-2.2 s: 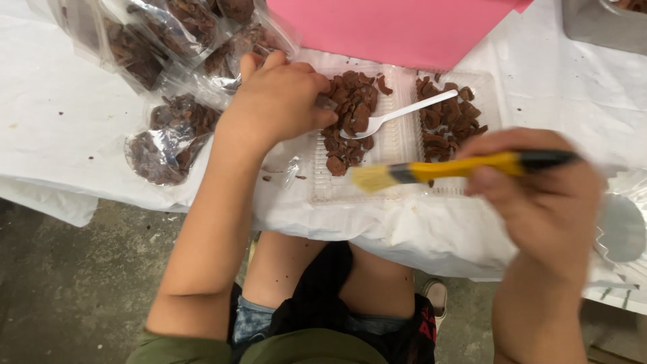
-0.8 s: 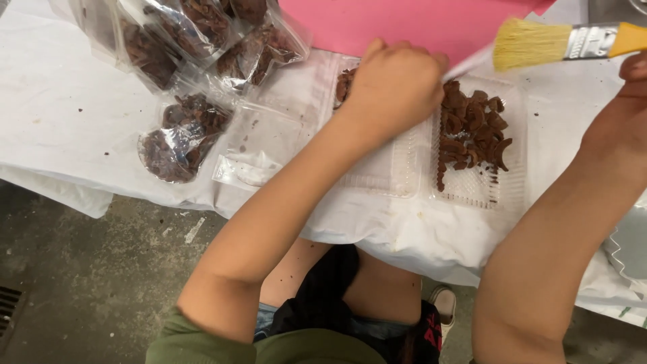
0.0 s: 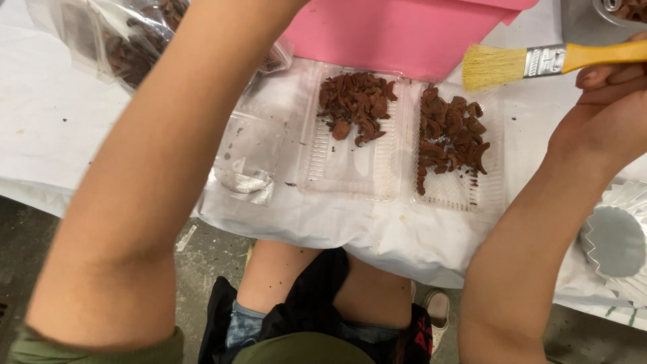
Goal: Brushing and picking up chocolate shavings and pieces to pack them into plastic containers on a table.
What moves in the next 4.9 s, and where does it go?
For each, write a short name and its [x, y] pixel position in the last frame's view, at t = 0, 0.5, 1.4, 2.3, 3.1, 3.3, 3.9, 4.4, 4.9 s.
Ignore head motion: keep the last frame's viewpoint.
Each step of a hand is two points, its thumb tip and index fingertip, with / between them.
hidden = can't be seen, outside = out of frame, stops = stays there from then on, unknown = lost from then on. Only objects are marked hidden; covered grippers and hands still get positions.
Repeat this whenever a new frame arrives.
yellow paintbrush: [576, 58] [564, 58] [560, 61] [395, 112] [480, 66] [484, 64] [441, 104] [411, 103] [462, 73]
round chocolate piece: [342, 129] [342, 129] [342, 129] [342, 129] [360, 82] [365, 69] hidden hidden [365, 58]
left hand: [267, 13]/[242, 31] [269, 104]/[234, 95] [255, 85]/[261, 50] [310, 90]/[309, 75] [341, 113]/[346, 109] [362, 75]/[370, 62] [352, 57]/[366, 34] [353, 56]/[369, 35] [365, 56]/[380, 31]
right hand: outside/[626, 47] [628, 62]/[613, 46] outside/[616, 58] [411, 94]/[412, 86] [520, 39]/[526, 39] [540, 51]/[544, 49] [457, 97]/[464, 88] [436, 109]/[439, 97] [524, 78]/[522, 70]

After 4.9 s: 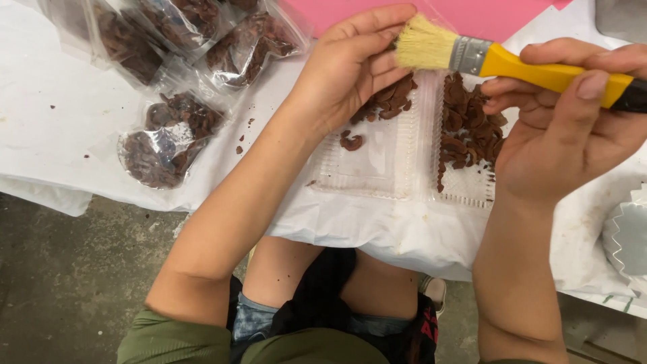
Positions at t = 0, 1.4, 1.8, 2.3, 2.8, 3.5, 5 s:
yellow paintbrush: [521, 68] [550, 67] [556, 51] [613, 26] [554, 72] [584, 53] [544, 66]
round chocolate piece: [396, 42] [403, 20] [415, 34] [415, 25] [414, 30] hidden [350, 164]
left hand: [394, 40]/[413, 12] [389, 19]/[403, 3] [407, 43]/[418, 20] [404, 30]/[424, 30] [403, 30]/[415, 44] [367, 144]/[350, 160] [350, 123]/[343, 112]
right hand: [603, 78]/[594, 67] outside/[628, 59] outside/[630, 55] outside [646, 107]/[623, 86] outside/[608, 51] [609, 67]/[598, 66]

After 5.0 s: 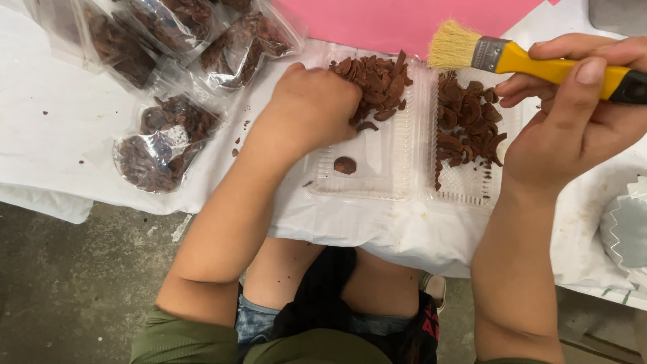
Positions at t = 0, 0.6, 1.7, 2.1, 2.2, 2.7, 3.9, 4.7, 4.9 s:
yellow paintbrush: [536, 64] [480, 86] [498, 77] [513, 87] [525, 81] [543, 72] [503, 77] [536, 72] [539, 74]
curled chocolate piece: hidden [380, 43] [376, 11] [390, 5] [377, 9] [334, 141] stops
thin curved chocolate shaving: [367, 125] [367, 125] [367, 125] [367, 125] [367, 125] [367, 125] [370, 20] [371, 169] [371, 169]
left hand: [346, 124]/[339, 113] [379, 56]/[386, 33] [374, 19]/[379, 12] [379, 13]/[386, 14] [379, 18]/[385, 21] [353, 124]/[353, 115] [375, 23]/[377, 26] [371, 112]/[360, 93] [377, 98]/[366, 100]
right hand: [599, 63]/[589, 63] [501, 90]/[502, 78] [532, 126]/[545, 95] [545, 95]/[557, 83] [566, 86]/[570, 76] [586, 73]/[594, 66] [558, 110]/[547, 85] [584, 82]/[590, 72] [590, 82]/[594, 73]

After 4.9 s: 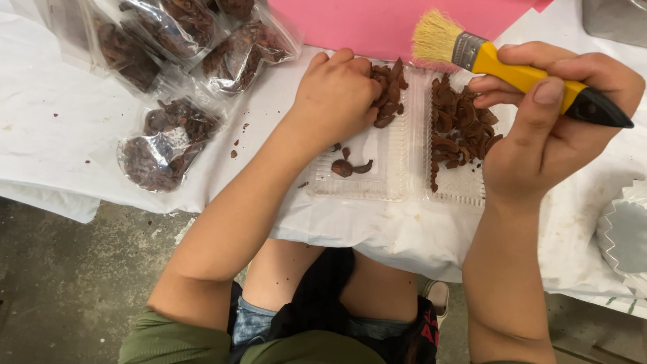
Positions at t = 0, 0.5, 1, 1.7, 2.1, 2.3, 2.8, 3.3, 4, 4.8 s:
yellow paintbrush: [516, 73] [495, 89] [474, 80] [504, 62] [509, 63] [506, 65] [460, 91] [478, 88] [468, 85] [492, 75]
crescent chocolate shaving: hidden [377, 11] [373, 45] [371, 31] [328, 153] stops
broad chocolate flake: hidden hidden hidden hidden hidden hidden [364, 44] [360, 47] [351, 11] [355, 142]
left hand: [371, 100]/[360, 102] [372, 25]/[385, 14] [368, 55]/[366, 40] [377, 52]/[371, 41] [352, 113]/[352, 90] [342, 111]/[351, 94] [358, 45]/[351, 45] [352, 45]/[342, 46] [343, 10]/[348, 7] [345, 98]/[334, 86]
right hand: [561, 79]/[568, 71] [545, 102]/[541, 91] [494, 99]/[501, 80] [540, 68]/[545, 57] [547, 69]/[553, 60] [541, 70]/[545, 61] [484, 95]/[488, 82] [511, 107]/[509, 85] [501, 86]/[496, 69] [533, 78]/[534, 66]

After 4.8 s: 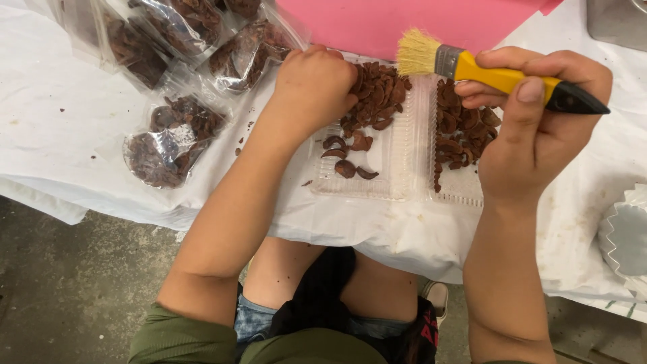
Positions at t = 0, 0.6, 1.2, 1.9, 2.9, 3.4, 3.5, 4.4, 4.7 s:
yellow paintbrush: [497, 78] [495, 97] [476, 96] [520, 81] [463, 86] [475, 83] [474, 85] [454, 110] [487, 99]
crescent chocolate shaving: hidden hidden hidden hidden [376, 30] [365, 189] stops
wedge-shaped chocolate piece: hidden hidden hidden hidden hidden hidden hidden [365, 19] [384, 41]
left hand: [350, 99]/[338, 87] [356, 93]/[357, 89] [364, 82]/[360, 74] [382, 54]/[381, 49] [364, 27]/[371, 26] [348, 97]/[361, 79] [351, 102]/[360, 83] [361, 23]/[363, 26] [377, 42]/[379, 44]
right hand: [539, 81]/[539, 70] [538, 98]/[535, 86] [516, 102]/[515, 87] [601, 106]/[588, 89] [487, 93]/[480, 79] [504, 85]/[502, 71] [507, 85]/[506, 73] [494, 113]/[484, 97] [523, 127]/[508, 105]

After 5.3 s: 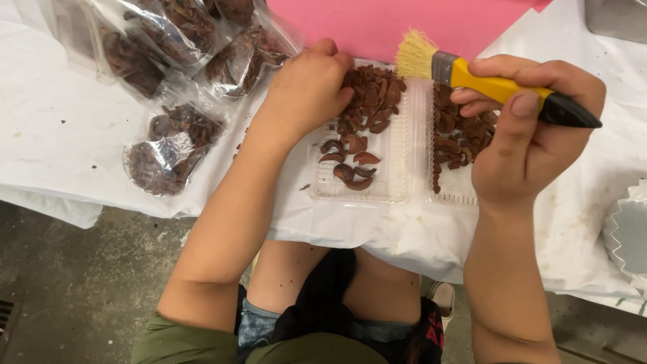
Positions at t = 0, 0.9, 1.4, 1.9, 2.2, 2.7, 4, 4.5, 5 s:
yellow paintbrush: [493, 85] [469, 101] [497, 81] [492, 84] [513, 87] [511, 92] [470, 85] [364, 129] [374, 121]
pointed chocolate piece: hidden [362, 36] [366, 47] [376, 34] [387, 44] [368, 35] hidden hidden hidden
left hand: [347, 96]/[341, 83] [355, 25]/[364, 20] [360, 29]/[369, 33] [382, 52]/[386, 16] [386, 51]/[391, 19] [373, 57]/[376, 20] [433, 123]/[460, 109] [420, 126]/[443, 116] [427, 126]/[410, 123]
right hand: [533, 93]/[533, 79] [504, 123]/[500, 99] [553, 88]/[544, 72] [550, 100]/[541, 81] [578, 110]/[569, 92] [576, 100]/[562, 88] [528, 128]/[521, 100] [402, 195]/[392, 163] [412, 189]/[401, 156]

